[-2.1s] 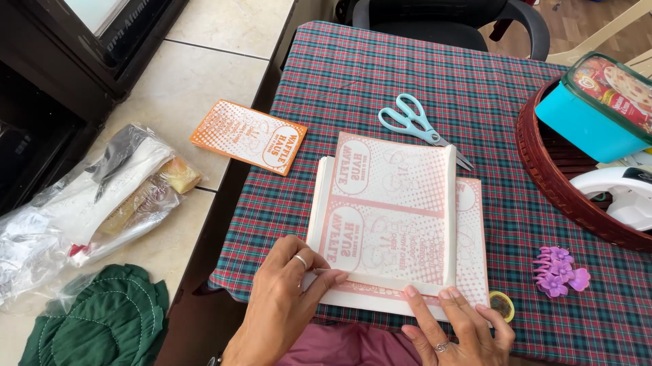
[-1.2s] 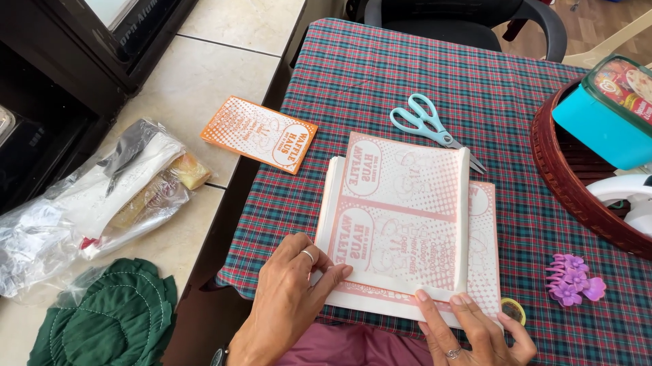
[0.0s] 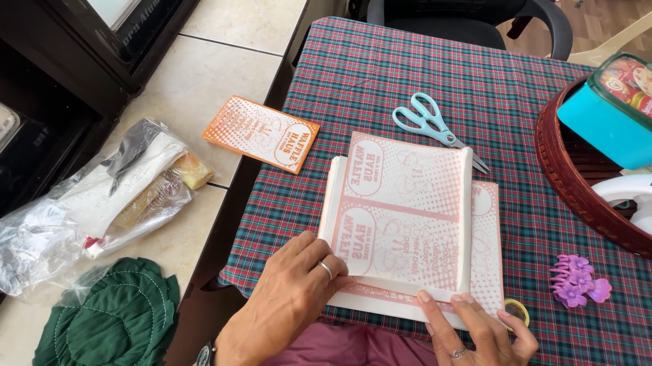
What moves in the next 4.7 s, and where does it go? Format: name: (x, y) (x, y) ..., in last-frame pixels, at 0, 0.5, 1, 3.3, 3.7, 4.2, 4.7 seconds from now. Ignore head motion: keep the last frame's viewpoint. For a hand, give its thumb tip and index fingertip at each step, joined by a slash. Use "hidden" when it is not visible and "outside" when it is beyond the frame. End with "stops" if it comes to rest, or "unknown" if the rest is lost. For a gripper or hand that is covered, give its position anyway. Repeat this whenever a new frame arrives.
left hand: (352, 268)/(338, 277) (349, 268)/(326, 274) (343, 274)/(342, 263) (523, 341)/(509, 347) (372, 318)/(396, 286) (370, 312)/(381, 283) (372, 309)/(378, 278)
right hand: (430, 300)/(425, 296) (434, 299)/(425, 296) (432, 305)/(426, 295) (429, 335)/(440, 318) (432, 316)/(419, 298) (435, 313)/(421, 296) (449, 316)/(447, 299)

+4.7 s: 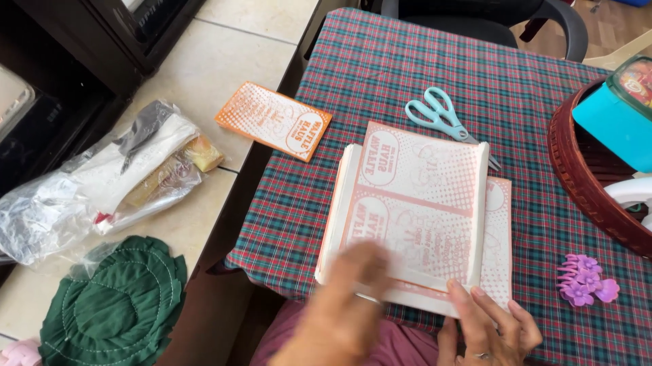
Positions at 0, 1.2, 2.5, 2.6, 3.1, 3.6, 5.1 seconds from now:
orange and white Waffle Haus paper wrapper: (414, 203) (416, 198) (405, 208) (404, 210) (391, 216) (390, 235) (387, 314)
small round yellow lid: hidden (410, 280) (547, 301) (550, 303) (473, 195) (533, 248) (533, 250)
left hand: (385, 297)/(392, 267) (394, 296)/(404, 264) (423, 314)/(385, 274) (425, 321)/(415, 291) (443, 321)/(450, 303) (451, 326)/(453, 332) (407, 266)/(410, 260)
right hand: (458, 310)/(457, 293) (468, 319)/(462, 286) (523, 299)/(535, 293) (524, 296)/(541, 291) (457, 205)/(468, 194) (537, 247)/(548, 241) (440, 346)/(440, 336)

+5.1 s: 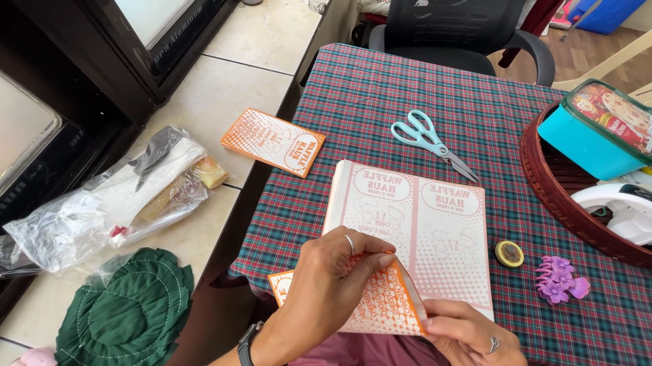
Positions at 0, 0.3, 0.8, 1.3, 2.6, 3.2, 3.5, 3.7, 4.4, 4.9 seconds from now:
orange and white Waffle Haus paper wrapper: (375, 303) (371, 307) (364, 322) (367, 324) (403, 225) stops
left hand: (389, 256)/(391, 251) (380, 264)/(377, 265) (370, 292)/(367, 279) (371, 293)/(368, 285) (377, 284)/(377, 278) (378, 282)/(376, 278) (379, 266)/(372, 271) (373, 263)/(376, 269) (374, 271)/(369, 273) (372, 266)/(363, 274)
right hand: (424, 332)/(422, 323) (416, 347)/(419, 344) (421, 339)/(426, 332) (419, 335)/(424, 330) (435, 296)/(427, 286) (436, 295)/(426, 283) (438, 296)/(425, 285) (438, 296)/(426, 286) (430, 294)/(421, 283) (431, 294)/(421, 284)

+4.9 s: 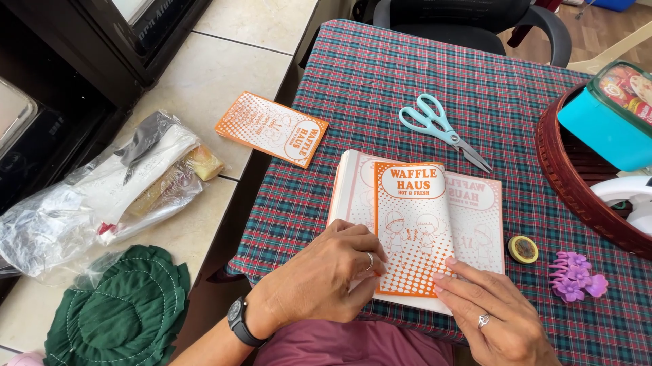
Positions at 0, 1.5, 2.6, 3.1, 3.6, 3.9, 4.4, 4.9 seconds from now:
small round yellow lid: (523, 249) (523, 247) (440, 286) (479, 274) (446, 291) (437, 198) (444, 188) (421, 292)
left hand: (383, 276)/(373, 284) (393, 279)/(386, 272) (391, 280)/(386, 269) (388, 274)/(385, 268) (400, 283)/(411, 265) (402, 283)/(407, 270) (400, 294)/(401, 254) (400, 293)/(402, 250)
right hand: (446, 305)/(435, 293) (511, 254)/(522, 260) (438, 293)/(443, 280) (478, 279)/(486, 268) (440, 303)/(443, 284) (431, 214)/(438, 196) (437, 202)/(444, 190) (419, 307)/(421, 289)

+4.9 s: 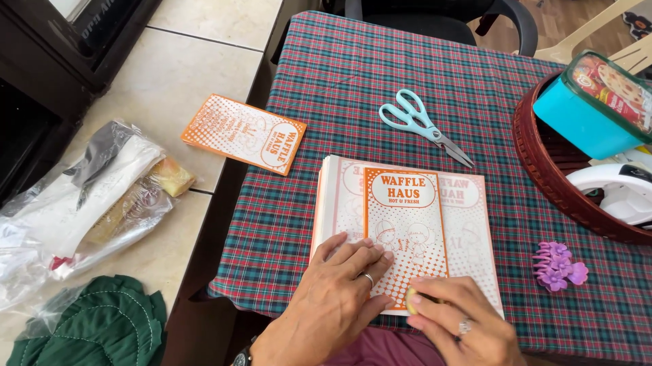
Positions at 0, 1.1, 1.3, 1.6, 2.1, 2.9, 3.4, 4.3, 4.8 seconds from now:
orange and white Waffle Haus paper wrapper: (406, 240) (412, 271) (413, 317) (241, 123) (244, 135) (249, 142) stops
small round yellow lid: (415, 300) (511, 286) (508, 285) (509, 285) (506, 284) (510, 289) stops
left hand: (392, 301)/(391, 257) (387, 323)/(387, 316) (385, 359)/(389, 337) (179, 102)/(187, 118) (213, 127)/(168, 121) (318, 227)/(304, 197) (338, 314)/(324, 282) (348, 310)/(326, 267) (341, 319)/(320, 280)
right hand: (413, 316)/(415, 298) (503, 277)/(505, 273) (500, 277)/(504, 269) (497, 276)/(505, 270) (494, 277)/(502, 269) (512, 309)/(522, 270) (481, 324)/(489, 288) (389, 206)/(394, 167) (482, 295)/(498, 233)

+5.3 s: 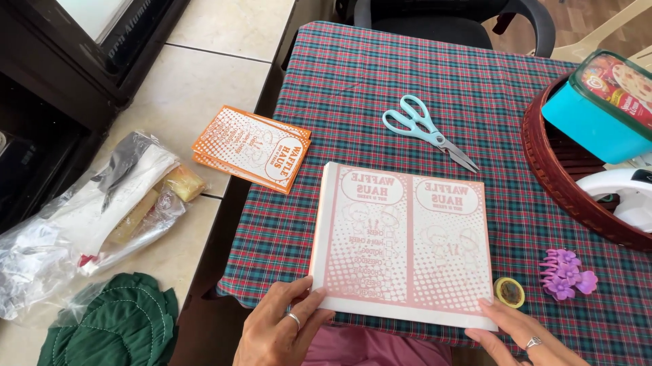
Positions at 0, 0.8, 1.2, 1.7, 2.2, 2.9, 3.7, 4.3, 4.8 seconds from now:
left hand: (331, 311)/(319, 290) (331, 316)/(318, 296) (362, 318)/(334, 296) (390, 299)/(372, 306) (389, 298)/(368, 314) (337, 309)/(324, 298) (336, 303)/(318, 301) (334, 294)/(317, 300) (332, 292)/(308, 297)
right hand: (478, 337)/(480, 292) (487, 333)/(481, 295) (484, 323)/(481, 305) (480, 315)/(481, 304) (420, 322)/(426, 308) (405, 310)/(409, 306) (406, 310)/(412, 305) (410, 308)/(413, 305) (408, 308)/(410, 301)

